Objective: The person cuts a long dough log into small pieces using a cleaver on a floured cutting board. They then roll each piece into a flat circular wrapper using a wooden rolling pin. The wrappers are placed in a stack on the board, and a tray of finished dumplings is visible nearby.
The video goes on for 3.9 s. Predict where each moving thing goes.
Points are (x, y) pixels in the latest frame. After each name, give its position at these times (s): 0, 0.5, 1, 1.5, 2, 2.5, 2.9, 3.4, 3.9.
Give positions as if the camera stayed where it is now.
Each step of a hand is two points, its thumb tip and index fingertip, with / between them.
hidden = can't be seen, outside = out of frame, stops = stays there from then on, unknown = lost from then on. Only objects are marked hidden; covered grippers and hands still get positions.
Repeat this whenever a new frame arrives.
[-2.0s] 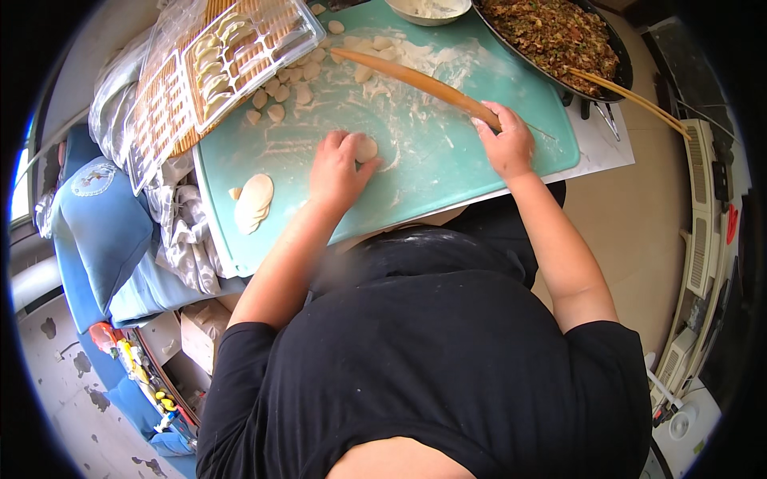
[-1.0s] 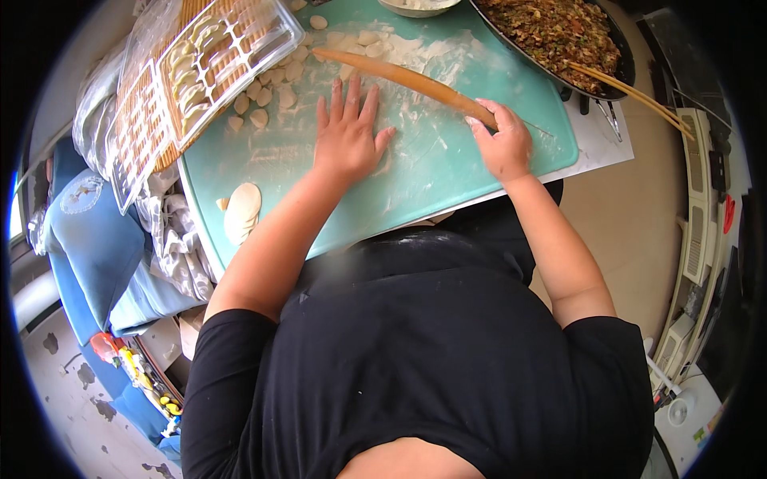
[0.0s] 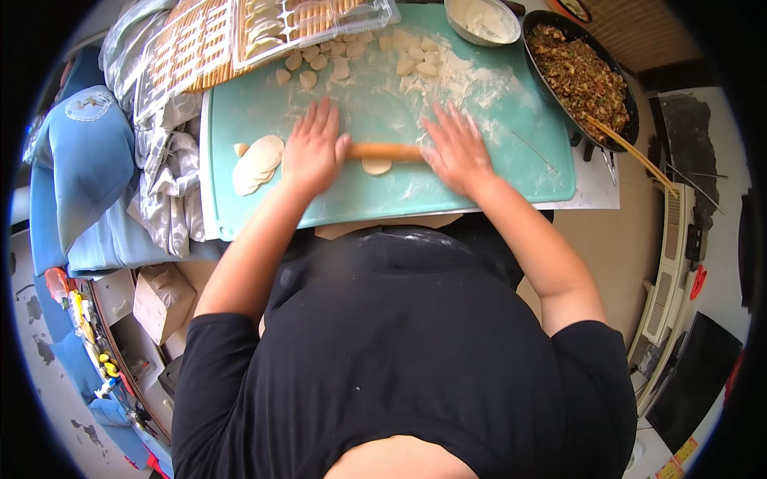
wooden rolling pin: (386, 151) (392, 174) (402, 171) (398, 150) (396, 152) (420, 185) (422, 183) (399, 166) (400, 172)
dough piece / round wrapper: (376, 162) (380, 164) (381, 165) (385, 166) (387, 168) (398, 147) (398, 157) stops
left hand: (344, 143)/(332, 110) (350, 178)/(335, 141) (353, 177)/(342, 140) (351, 137)/(340, 106) (354, 133)/(339, 103) (391, 146)/(390, 139) (373, 188)/(386, 161) (356, 171)/(348, 134) (354, 172)/(343, 138)
right hand: (422, 153)/(426, 123) (427, 176)/(422, 141) (427, 173)/(418, 138) (431, 146)/(428, 114) (437, 149)/(438, 117) (462, 194)/(457, 173) (458, 194)/(452, 170) (428, 168)/(426, 133) (432, 173)/(423, 139)

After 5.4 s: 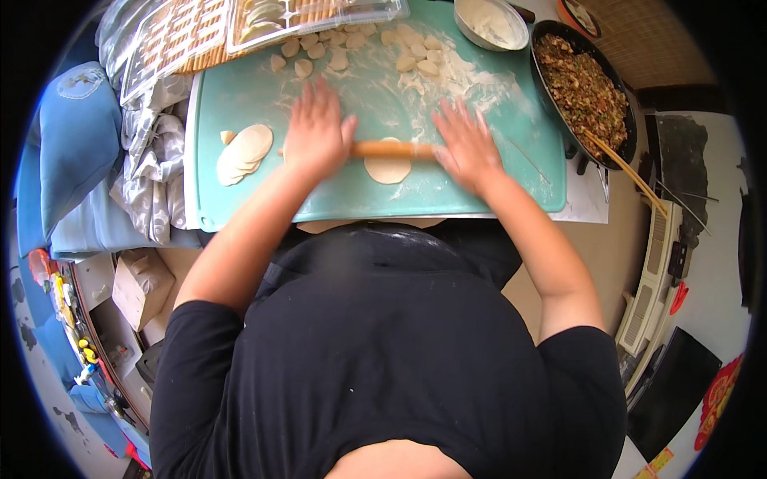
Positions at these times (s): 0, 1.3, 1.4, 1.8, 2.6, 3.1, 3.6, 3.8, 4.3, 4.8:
wooden rolling pin: (386, 150) (437, 131) (450, 112) (471, 102) (463, 102) stops
dough piece / round wrapper: (387, 163) (252, 132) stops
dough piece / round wrapper: (303, 67) (303, 67) (303, 67) (396, 97) hidden hidden hidden (402, 110) (411, 122) (405, 134)
left hand: (348, 130)/(331, 99) (251, 124)/(248, 108) (279, 103)/(273, 85) (390, 101)/(394, 89) (412, 140)/(407, 96) (425, 140)/(413, 92) (406, 133)/(402, 97) (393, 104)/(389, 95) (404, 121)/(392, 109) (402, 111)/(404, 81)
right hand: (434, 157)/(432, 121) (493, 172)/(496, 154) (496, 167)/(503, 149) (503, 162)/(513, 147) stops

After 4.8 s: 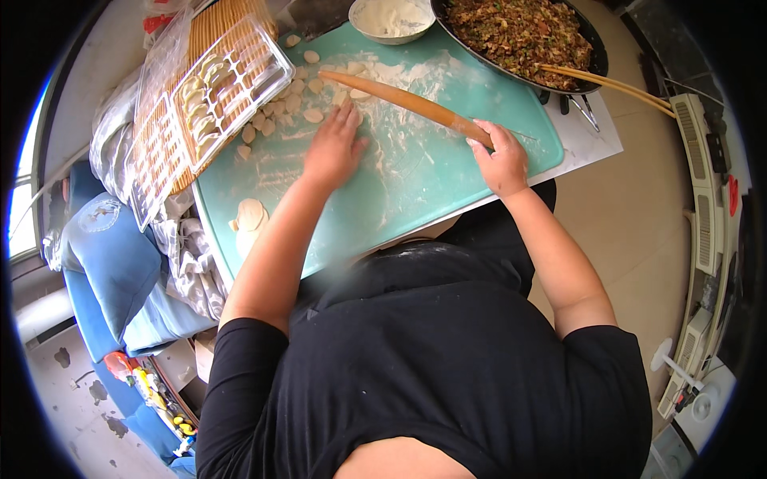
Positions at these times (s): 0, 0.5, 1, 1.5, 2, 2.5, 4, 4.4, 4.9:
wooden rolling pin: (412, 102) (371, 189) (373, 177) (374, 161) (373, 162) (395, 213) (375, 203) (378, 206) (387, 209)
dough piece / round wrapper: (368, 163) (365, 179) (371, 182) (372, 180) (372, 181) (366, 187) (357, 192) (360, 192) (366, 195)
left hand: (365, 140)/(354, 113) (320, 199)/(301, 171) (333, 172)/(316, 144) (328, 152)/(309, 128) (325, 151)/(307, 127) (357, 185)/(346, 173) (328, 205)/(306, 178) (339, 213)/(323, 185) (358, 186)/(351, 178)
right hand: (473, 141)/(478, 123) (420, 182)/(412, 160) (407, 165)/(397, 134) (404, 145)/(400, 113) (398, 145)/(397, 111) (433, 211)/(419, 191) (405, 200)/(388, 166) (418, 206)/(404, 172) (428, 206)/(410, 190)

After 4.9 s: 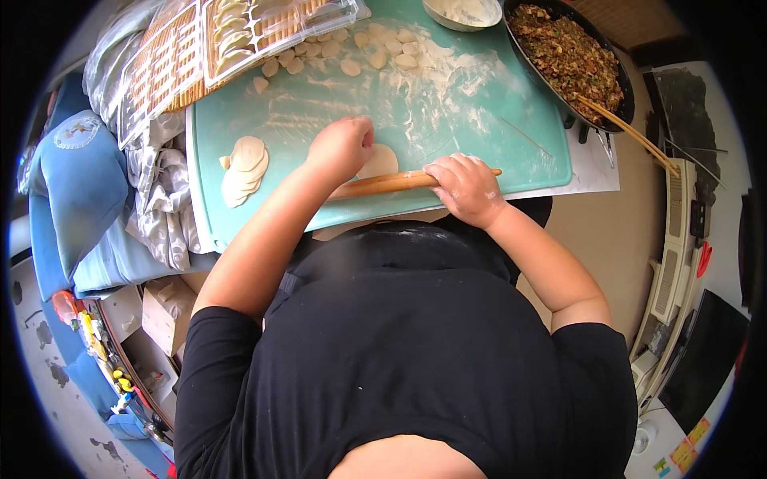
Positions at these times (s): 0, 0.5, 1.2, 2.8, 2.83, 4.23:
wooden rolling pin: (398, 182) (399, 186) (391, 145) (394, 174) (395, 179) (465, 86)
dough piece / round wrapper: (379, 163) (389, 124) (379, 153) (381, 151) (381, 151) (257, 153)
dough piece / round wrapper: (350, 67) (350, 67) (350, 67) (350, 67) (350, 67) (382, 128)
left hand: (371, 152)/(365, 143) (372, 135)/(374, 130) (344, 131)/(337, 99) (369, 147)/(367, 122) (370, 146)/(365, 124) (386, 126)/(388, 101)
right hand: (438, 190)/(429, 168) (446, 194)/(438, 173) (419, 139)/(422, 112) (439, 177)/(433, 147) (442, 184)/(435, 157) (504, 141)/(515, 127)

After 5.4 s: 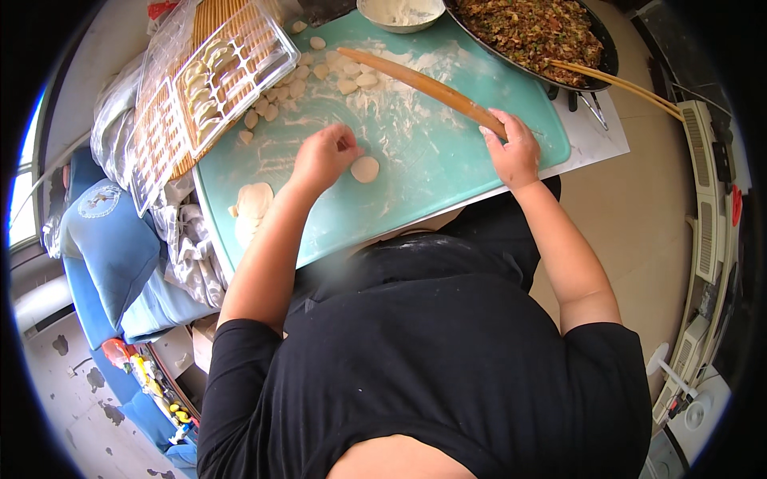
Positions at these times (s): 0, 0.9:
dough piece / round wrapper: (364, 169) (362, 119)
left hand: (358, 150)/(348, 144) (362, 131)/(360, 108)

